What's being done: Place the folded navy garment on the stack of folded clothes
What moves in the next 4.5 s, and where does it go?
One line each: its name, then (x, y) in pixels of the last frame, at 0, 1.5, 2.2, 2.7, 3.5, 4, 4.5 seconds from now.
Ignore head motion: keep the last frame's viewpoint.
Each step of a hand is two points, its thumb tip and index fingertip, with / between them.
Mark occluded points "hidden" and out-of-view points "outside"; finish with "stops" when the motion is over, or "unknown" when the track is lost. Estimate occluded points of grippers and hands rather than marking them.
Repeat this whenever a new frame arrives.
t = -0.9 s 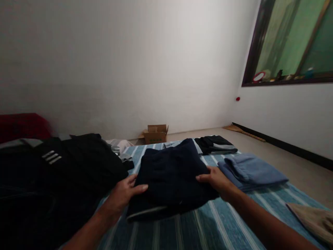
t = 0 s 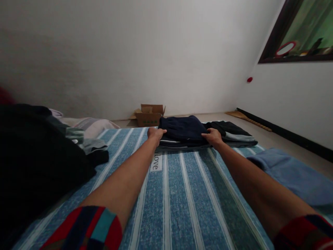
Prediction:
left hand: (167, 130)/(162, 131) (169, 174)/(169, 161) outside outside outside outside outside
right hand: (203, 132)/(205, 131) (182, 192)/(180, 179) outside outside outside outside outside

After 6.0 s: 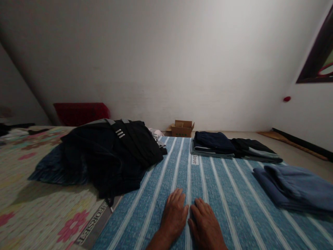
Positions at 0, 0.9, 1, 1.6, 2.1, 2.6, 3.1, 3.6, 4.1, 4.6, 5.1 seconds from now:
left hand: (184, 207)/(186, 196) (184, 206)/(186, 196) (184, 206)/(186, 196) (184, 207)/(187, 196) (184, 206)/(186, 196) (184, 207)/(186, 196) (184, 206)/(186, 196) (184, 206)/(186, 196) (184, 207)/(187, 197) (159, 174)/(158, 169) (145, 154)/(141, 154)

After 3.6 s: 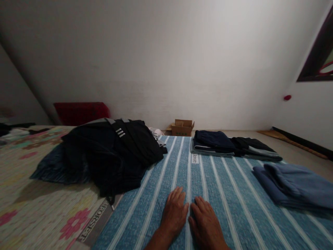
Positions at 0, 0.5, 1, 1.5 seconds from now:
left hand: (184, 204)/(187, 194) (185, 205)/(187, 195) (159, 172)/(158, 168) (145, 153)/(141, 153)

